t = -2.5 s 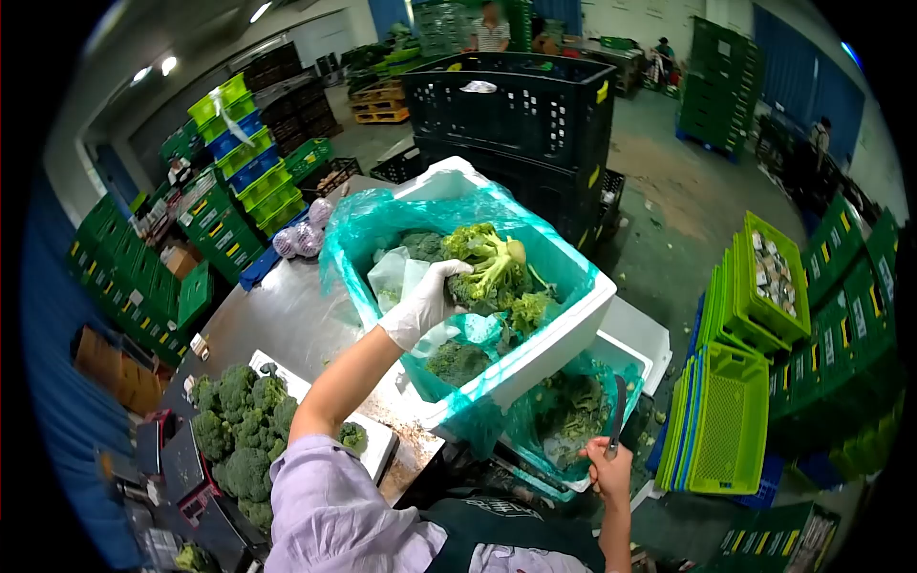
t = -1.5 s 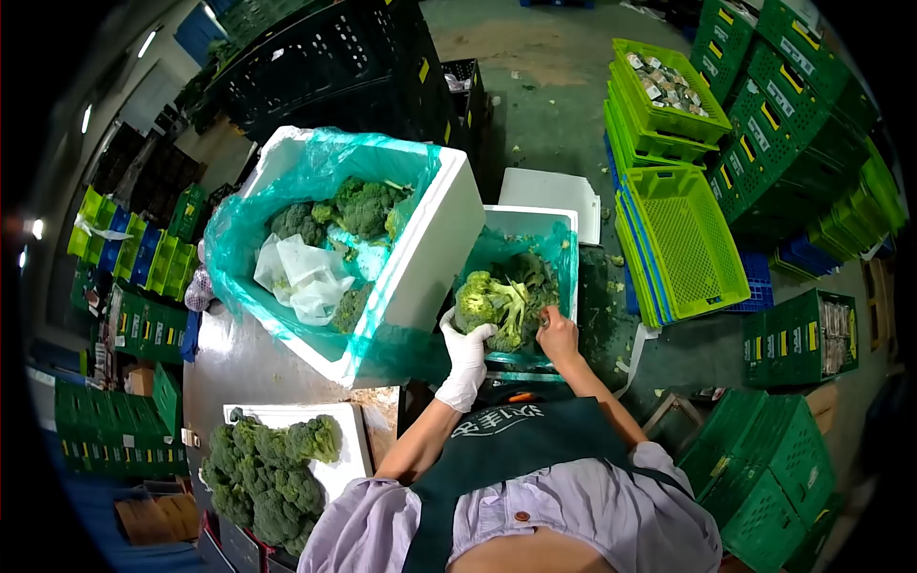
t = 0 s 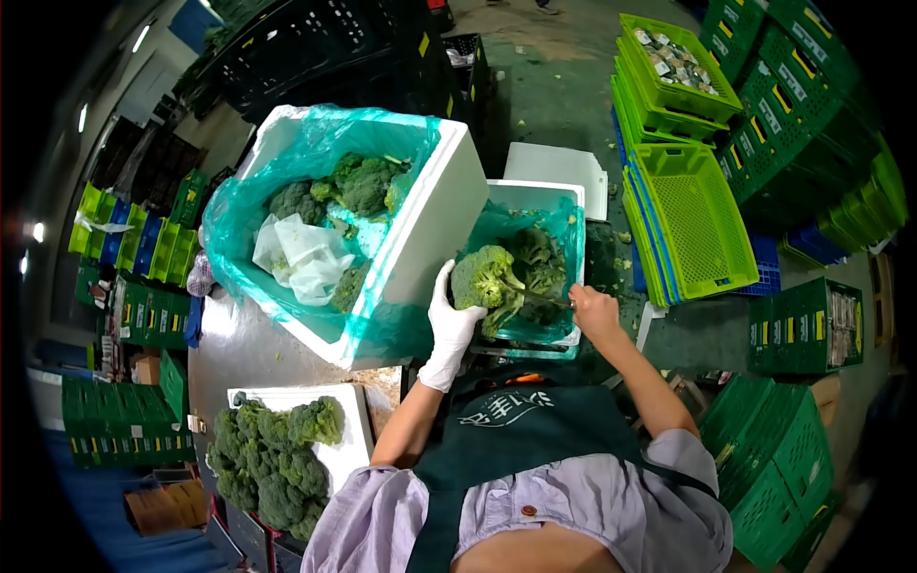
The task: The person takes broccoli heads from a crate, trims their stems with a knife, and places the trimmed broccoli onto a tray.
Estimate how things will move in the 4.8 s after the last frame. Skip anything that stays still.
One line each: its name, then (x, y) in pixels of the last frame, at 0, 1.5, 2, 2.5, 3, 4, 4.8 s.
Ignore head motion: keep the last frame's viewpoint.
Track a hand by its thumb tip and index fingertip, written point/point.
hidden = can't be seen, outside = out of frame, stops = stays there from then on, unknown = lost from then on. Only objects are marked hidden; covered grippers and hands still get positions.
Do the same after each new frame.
knife with curved blade: (552, 301) (571, 292) (567, 293) (524, 318) (565, 285) (580, 295) (560, 266)
large round broccoli head: (487, 285) (451, 305) (482, 299) (487, 312) (502, 339) (490, 320) (512, 303)
left hand: (481, 309)/(456, 263) (420, 318)/(449, 286) (461, 320)/(471, 291) (471, 321)/(476, 284) (485, 343)/(500, 316) (475, 329)/(481, 288) (514, 349)/(478, 285)
right hand: (577, 299)/(578, 298) (577, 318)/(586, 314) (559, 305)/(567, 297) (567, 306)/(560, 300) (584, 299)/(584, 292) (574, 302)/(581, 291) (534, 303)/(542, 303)

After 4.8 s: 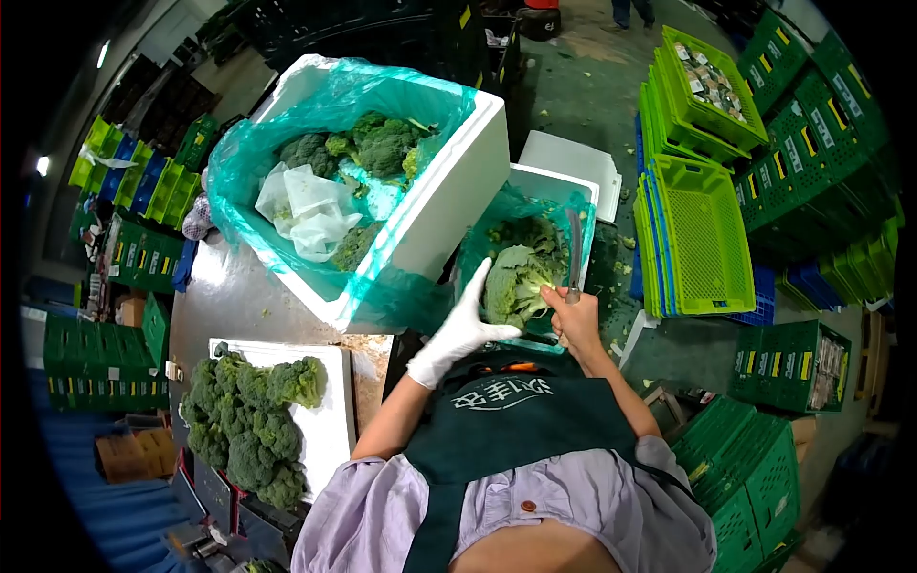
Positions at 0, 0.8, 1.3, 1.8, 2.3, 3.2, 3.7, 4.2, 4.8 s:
knife with curved blade: (575, 258) (579, 288) (584, 280) (577, 276) (541, 311) (540, 288) (575, 284) (560, 275) (536, 275)
large round broccoli head: (521, 286) (484, 292) (494, 303) (490, 311) (499, 300) (496, 302) (483, 291) (494, 306) (498, 295)
left hand: (518, 334)/(489, 263) (466, 297)/(474, 275) (466, 303)/(480, 291) (462, 310)/(479, 292) (483, 303)/(484, 263) (474, 322)/(479, 273) (474, 315)/(466, 261) (472, 313)/(481, 276) (479, 277)/(473, 259)
right hand: (544, 290)/(550, 291) (595, 308)/(599, 303) (587, 293)/(590, 286) (581, 297)/(590, 290) (515, 326)/(530, 304) (557, 301)/(569, 292) (576, 309)/(587, 306) (562, 283)/(567, 280) (516, 314)/(532, 285)

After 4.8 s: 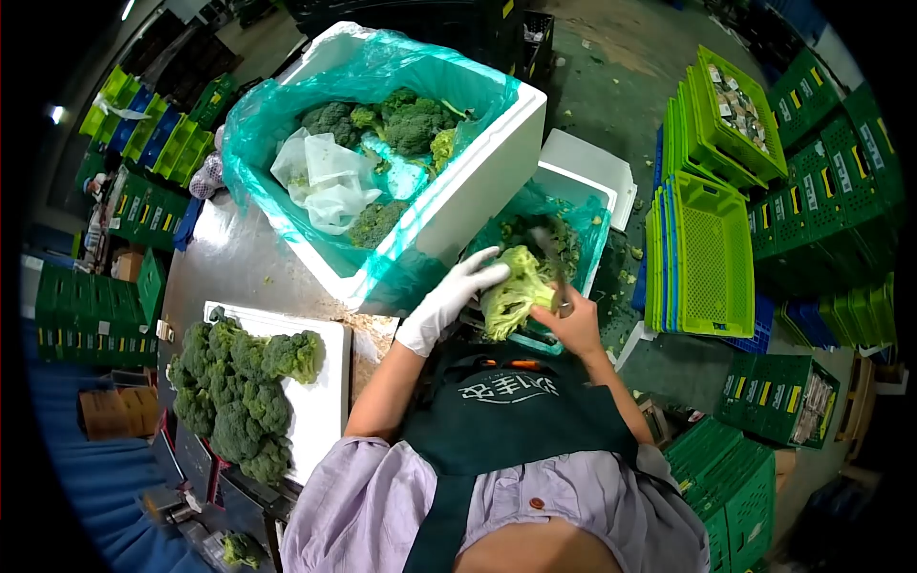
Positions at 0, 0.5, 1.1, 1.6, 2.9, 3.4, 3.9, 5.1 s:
knife with curved blade: (556, 275) (583, 270) (554, 272) (524, 275) (502, 267) (551, 271) (566, 358) (585, 249)
large round broccoli head: (517, 291) (539, 294) (539, 294) (317, 375) (267, 464) stops
broccoli head with branching stalk: (414, 126) (414, 126) (414, 126) (414, 126) (414, 126) (414, 126) (425, 123) (498, 189)
left hand: (502, 271)/(495, 251) (511, 338)/(505, 260) (524, 358)/(495, 263) (363, 414)/(278, 335) (241, 359)/(212, 350) (342, 143)/(343, 124) (418, 144)/(432, 93) (445, 170)/(499, 165)
right hand: (532, 312)/(551, 285) (570, 298)/(557, 302) (581, 302)/(561, 313) (532, 291)/(501, 306) (488, 308)/(487, 313) (528, 309)/(528, 315) (576, 309)/(575, 314) (584, 273)/(595, 266)

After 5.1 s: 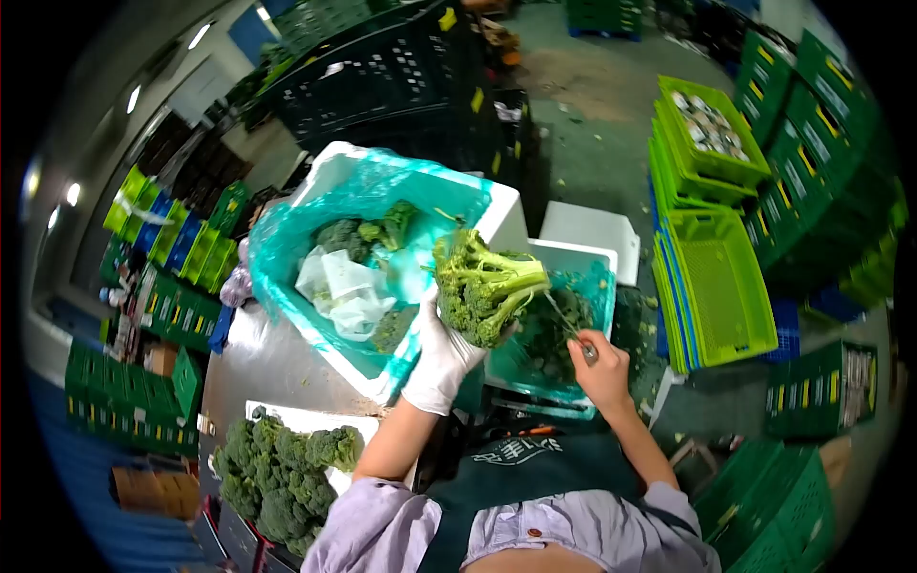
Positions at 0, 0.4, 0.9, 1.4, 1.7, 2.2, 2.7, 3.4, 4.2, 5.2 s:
knife with curved blade: (569, 324) (570, 346) (603, 383) (603, 348) (600, 345) (580, 362) (580, 358) (601, 356) (582, 343) (578, 358)
broccoli head with branching stalk: (486, 288) (515, 332) (488, 308) (511, 318) (509, 322) (525, 330) (525, 333) hidden hidden hidden
crumpled white wrapping sheet: (342, 291) (342, 291) (342, 291) (342, 291) (342, 291) (342, 291) (342, 291) (342, 291) (366, 266) (397, 282)
left hand: (435, 284)/(480, 269) (477, 328)/(513, 311) (442, 304)/(490, 289) (491, 313)/(528, 307) (475, 313)/(516, 305) (489, 320)/(523, 310) (499, 327)/(507, 315) (495, 369)/(493, 334) (410, 287)/(420, 267) (355, 282)/(338, 248)
right hand: (571, 344)/(581, 336) (577, 345)/(580, 336) (597, 406)/(607, 407) (599, 378)/(608, 378) (596, 375)/(606, 375) (603, 372)/(611, 366) (604, 374)/(607, 367) (605, 373)/(612, 369) (592, 366)/(598, 360) (582, 371)/(589, 367)

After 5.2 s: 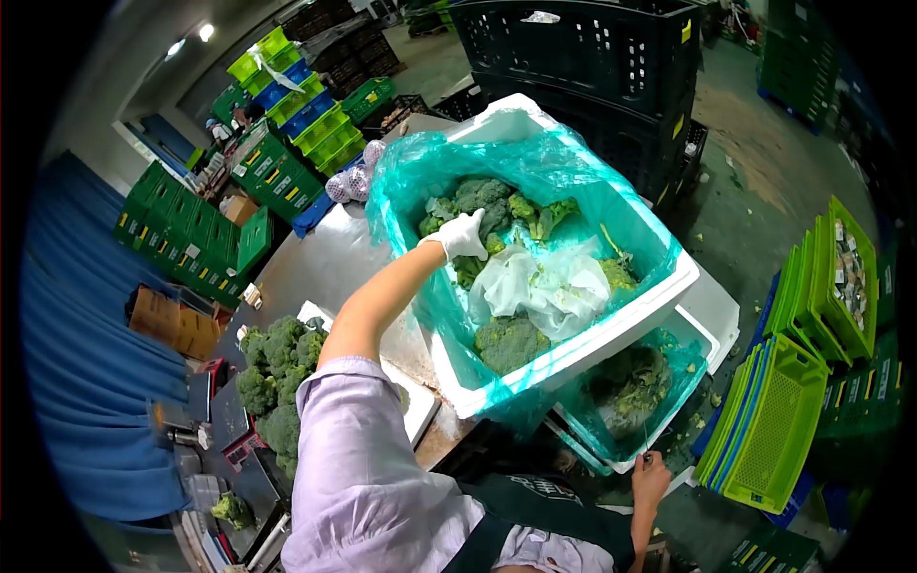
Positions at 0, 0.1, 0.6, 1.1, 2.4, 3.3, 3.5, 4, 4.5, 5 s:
knife with curved blade: (645, 444) (648, 442) (650, 448) (667, 442) (667, 424) (630, 446) (626, 445) (635, 455) (647, 467) (652, 461)
leafy broccoli head: (447, 225) (447, 229) (437, 199) (520, 251) (607, 443) (607, 430) (602, 439) (598, 444) (616, 427) (615, 435)
left hand: (484, 256)/(481, 210) (481, 261)/(483, 233) (423, 188)/(406, 170) (502, 214)/(489, 190) (618, 422)/(624, 396) (596, 436)/(594, 399) (592, 443)/(588, 407) (586, 446)/(585, 408) (592, 439)/(602, 381) (588, 444)/(600, 395)
right hand: (641, 458)/(648, 457) (640, 459)/(647, 457) (644, 471)/(653, 470) (648, 464)/(654, 467) (635, 451)/(652, 433) (632, 454)/(638, 447) (627, 453)/(631, 448) (630, 483)/(633, 481) (653, 474)/(659, 475) (645, 472)/(653, 467)

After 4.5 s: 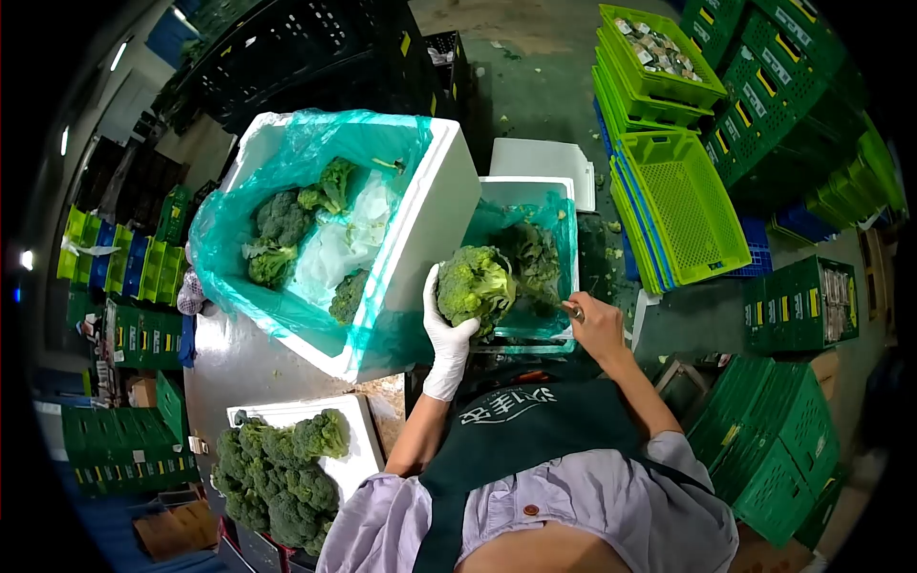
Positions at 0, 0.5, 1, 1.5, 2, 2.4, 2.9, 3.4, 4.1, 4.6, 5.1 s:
knife with curved blade: (557, 304) (579, 303) (557, 306) (546, 299) (586, 281) (549, 296) (548, 296) (593, 267) (564, 251) (567, 268) (570, 285)
leafy broccoli head: (476, 288) (481, 294) (473, 295) (499, 310) (471, 300) (475, 280) (486, 274) (492, 276) (517, 293) (537, 291) (494, 284)
left hand: (474, 317)/(439, 265) (477, 324)/(444, 276) (462, 303)/(455, 275) (477, 297)/(497, 295) (465, 314)/(443, 288) (478, 313)/(437, 266) (489, 303)/(451, 256) (485, 289)/(478, 257) (468, 289)/(480, 286) (514, 341)/(503, 261) (489, 310)/(468, 272)
right hand: (569, 305)/(575, 301) (582, 317)/(586, 307) (564, 314)/(569, 305) (584, 284)/(577, 275) (588, 303)/(597, 293) (556, 323)/(566, 318) (549, 333)/(560, 337) (587, 300)/(595, 301) (544, 282)/(538, 281) (563, 297)/(550, 302) (566, 296)/(546, 320)

